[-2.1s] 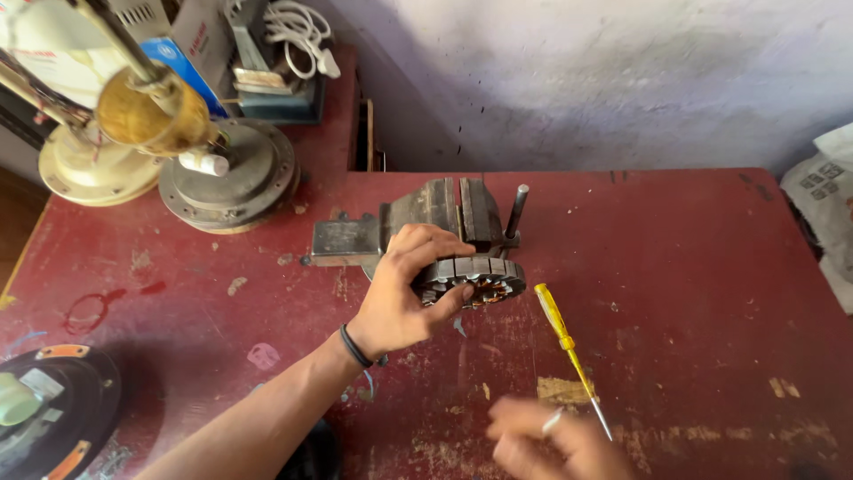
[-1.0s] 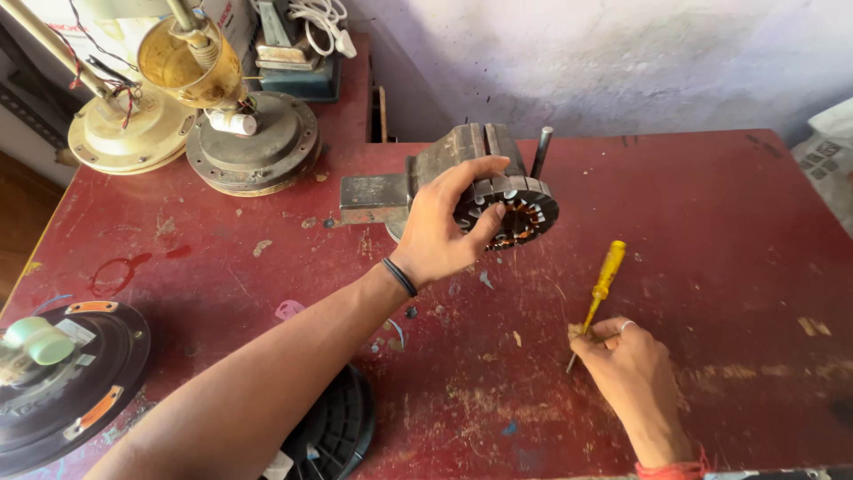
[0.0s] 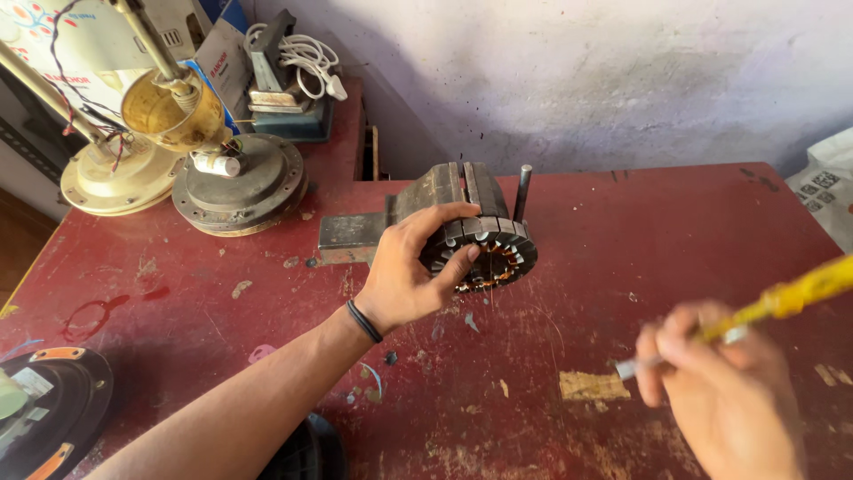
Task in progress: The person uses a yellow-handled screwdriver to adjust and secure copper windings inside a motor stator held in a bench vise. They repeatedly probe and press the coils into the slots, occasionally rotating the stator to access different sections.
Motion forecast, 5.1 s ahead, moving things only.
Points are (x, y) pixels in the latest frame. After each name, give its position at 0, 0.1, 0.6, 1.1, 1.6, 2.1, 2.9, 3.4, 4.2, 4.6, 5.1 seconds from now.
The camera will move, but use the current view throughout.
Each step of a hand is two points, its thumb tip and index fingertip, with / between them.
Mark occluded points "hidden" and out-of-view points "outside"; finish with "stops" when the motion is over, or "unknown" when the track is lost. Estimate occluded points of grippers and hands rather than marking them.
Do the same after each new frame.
yellow-handled screwdriver: (753, 312) (727, 248) (576, 143) (582, 157) (561, 159) (587, 188) (543, 136) (515, 120) (526, 142) (504, 172) (492, 176)
left hand: (472, 253)/(471, 211) (471, 253)/(470, 211) (468, 256)/(465, 209) (474, 265)/(470, 205) (464, 263)/(468, 198) (468, 265)/(470, 206) (472, 256)/(461, 196) (474, 254)/(461, 199) (472, 261)/(464, 207) (472, 260)/(464, 214) (471, 259)/(465, 218)
right hand: (672, 346)/(668, 340) (645, 288)/(639, 277) (498, 195)/(483, 200) (513, 216)/(510, 218) (498, 218)/(503, 214) (518, 228)/(514, 228) (501, 166)/(498, 192) (479, 173)/(488, 195) (489, 200)/(490, 209) (476, 220)/(495, 225) (474, 223)/(488, 227)

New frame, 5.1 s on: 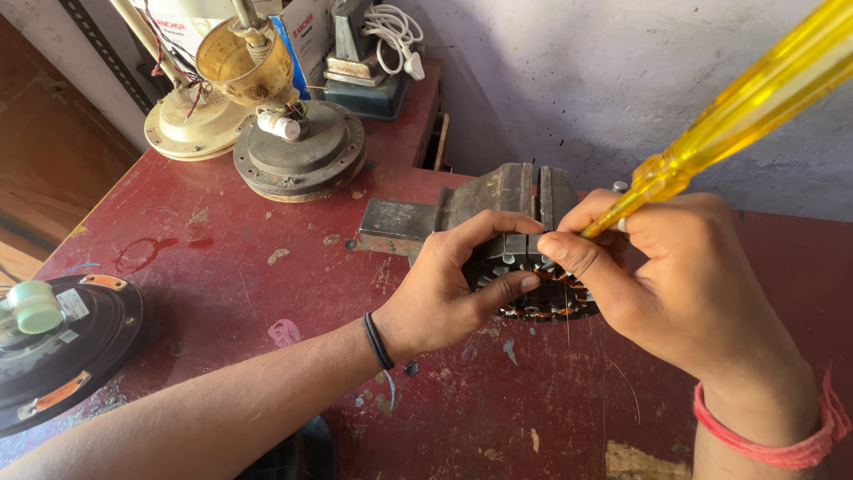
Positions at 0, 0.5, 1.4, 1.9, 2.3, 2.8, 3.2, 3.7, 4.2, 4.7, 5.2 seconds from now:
yellow-handled screwdriver: (648, 187) (698, 248) (711, 135) (735, 184) (679, 281) (687, 330) (631, 343) stops
thin copper wire strand: (620, 373) (620, 373) (620, 373) (620, 373) (620, 373) (620, 373) (620, 373) (574, 367) (532, 362) (555, 240) (554, 234)
left hand: (537, 285)/(539, 232) (537, 286)/(538, 236) (475, 267)/(506, 236) (517, 296)/(533, 221) (515, 301)/(532, 229) (512, 297)/(528, 233) (509, 290)/(528, 230) (500, 296)/(534, 243) (516, 338)/(552, 313) (541, 314)/(540, 281) (535, 305)/(544, 252)
right hand: (552, 243)/(569, 251) (577, 278)/(578, 267) (656, 172)/(648, 195) (682, 204)/(669, 201) (670, 286)/(667, 284) (673, 337)/(670, 334) (653, 343)/(651, 321) (560, 339)/(610, 368) (556, 374)/(566, 370) (580, 253)/(580, 239) (565, 250)/(569, 220)

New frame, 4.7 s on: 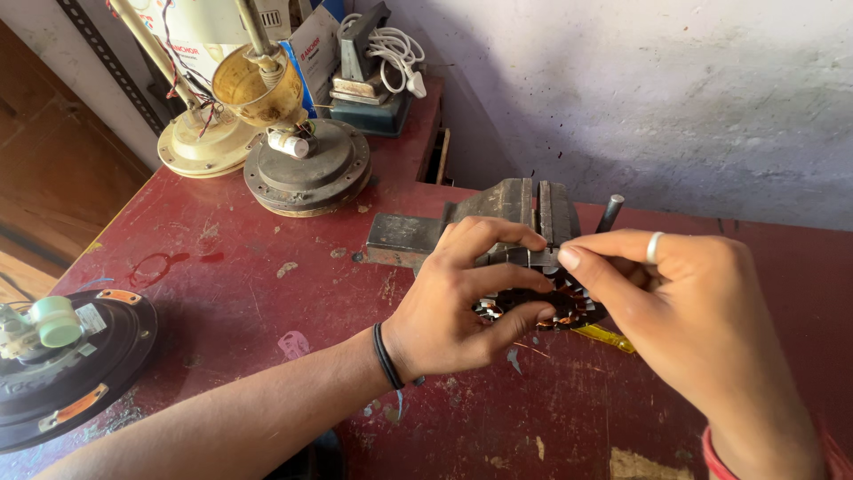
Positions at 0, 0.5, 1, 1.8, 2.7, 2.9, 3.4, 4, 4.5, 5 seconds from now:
thin copper wire strand: (556, 249) (555, 243) (591, 247) (595, 272) (564, 297) (553, 303) (556, 319) (526, 376) (449, 456) (500, 382)
left hand: (544, 319)/(543, 287) (538, 311)/(546, 260) (536, 310)/(536, 244) (536, 306)/(532, 240) (537, 286)/(543, 245) (536, 284)/(541, 246) (540, 302)/(539, 247) (538, 302)/(535, 253) (537, 294)/(531, 252) (524, 291)/(532, 248)
right hand: (580, 261)/(580, 248) (565, 258)/(568, 230) (615, 267)/(606, 259) (612, 276)/(614, 279) (580, 303)/(586, 311) (566, 309)/(572, 318) (574, 327)/(576, 338) (538, 393)/(539, 394) outside (595, 321)/(569, 280)

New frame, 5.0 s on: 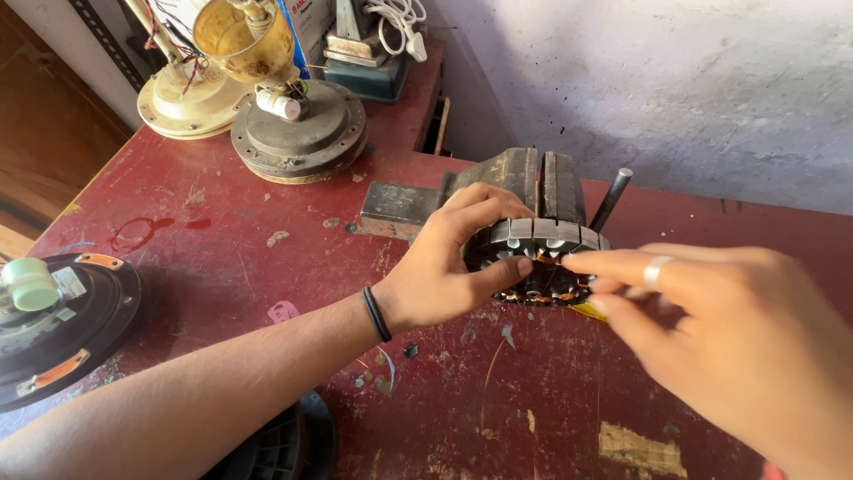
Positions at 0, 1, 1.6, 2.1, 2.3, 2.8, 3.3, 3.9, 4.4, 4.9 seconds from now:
round motor stator with copper windings: (540, 263) (548, 260) (536, 248) (551, 229) (559, 235) (555, 241) (562, 247) (557, 256) (551, 258) (549, 260)
thin copper wire strand: (494, 360) (543, 295) (521, 376) (560, 378) (535, 346) (569, 380) (627, 241) (599, 199) (611, 226) (637, 236)
left hand: (522, 268)/(531, 224) (523, 304)/(544, 292) (500, 318)/(519, 306) (478, 296)/(536, 274) (501, 275)/(553, 250) (551, 286)/(555, 263) (552, 270)/(540, 252) (550, 275)/(582, 219) (542, 255)/(552, 208) (550, 259)/(552, 215)
right hand: (594, 299)/(569, 256) (479, 479)/(458, 455) (556, 302)/(542, 283) (566, 311)/(545, 286) (541, 348)/(539, 326) (607, 411)/(581, 398) (742, 275)/(668, 242) (656, 244)/(625, 215) (647, 264)/(629, 238) (637, 264)/(629, 238)

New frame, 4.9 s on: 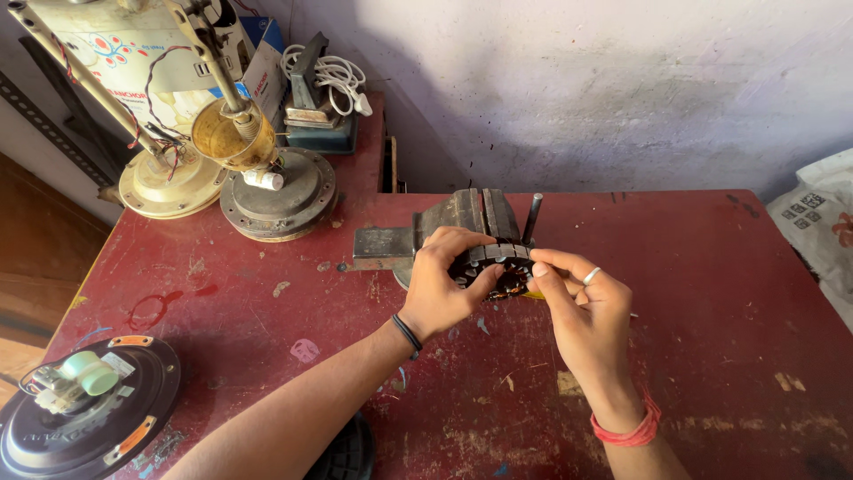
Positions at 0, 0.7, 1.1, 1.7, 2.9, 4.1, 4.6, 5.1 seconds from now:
yellow-handled screwdriver: (536, 295) (536, 295) (536, 295) (536, 295) (608, 233) (565, 221) (518, 214) (514, 214)
thin copper wire strand: (530, 260) (531, 279) (512, 356) (457, 441) (443, 448) stops
right hand: (539, 267)/(534, 252) (539, 276)/(536, 281) (538, 306)/(536, 317) (470, 443)/(472, 444) (562, 251)/(568, 233) (533, 241)/(530, 237) (512, 237)/(506, 237) (502, 231)/(500, 236)

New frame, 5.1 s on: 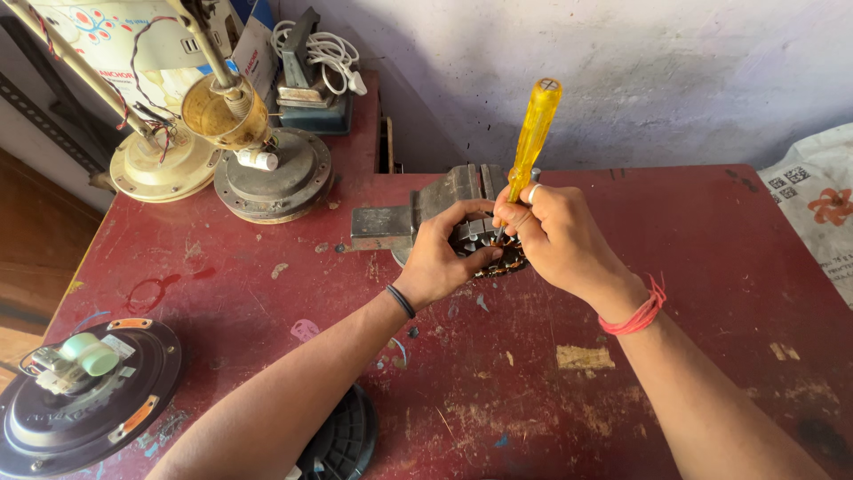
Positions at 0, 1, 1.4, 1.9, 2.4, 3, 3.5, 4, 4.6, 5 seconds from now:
yellow-handled screwdriver: (516, 187) (579, 322) (572, 258) (572, 258) (572, 258) (572, 258) (572, 258) (572, 258) hidden hidden
thin copper wire strand: (444, 421) (444, 421) (444, 421) (480, 327) (539, 306) (527, 370) (500, 368) (484, 384) (521, 244) (516, 278)
left hand: (499, 257)/(494, 209) (487, 255)/(494, 209) (465, 252)/(486, 209) (487, 270)/(509, 250) (500, 255)/(494, 244) (500, 250)/(494, 215) (486, 250)/(488, 216) (486, 246)/(493, 216) stops
right hand: (503, 205)/(501, 212) (572, 309)/(587, 317) (493, 260)/(493, 264) (499, 267)/(495, 272) (526, 241)/(523, 241) (505, 210)/(503, 204) (523, 225)/(526, 214) (526, 236)/(526, 227) (528, 246)/(526, 238) (518, 283)/(527, 277)

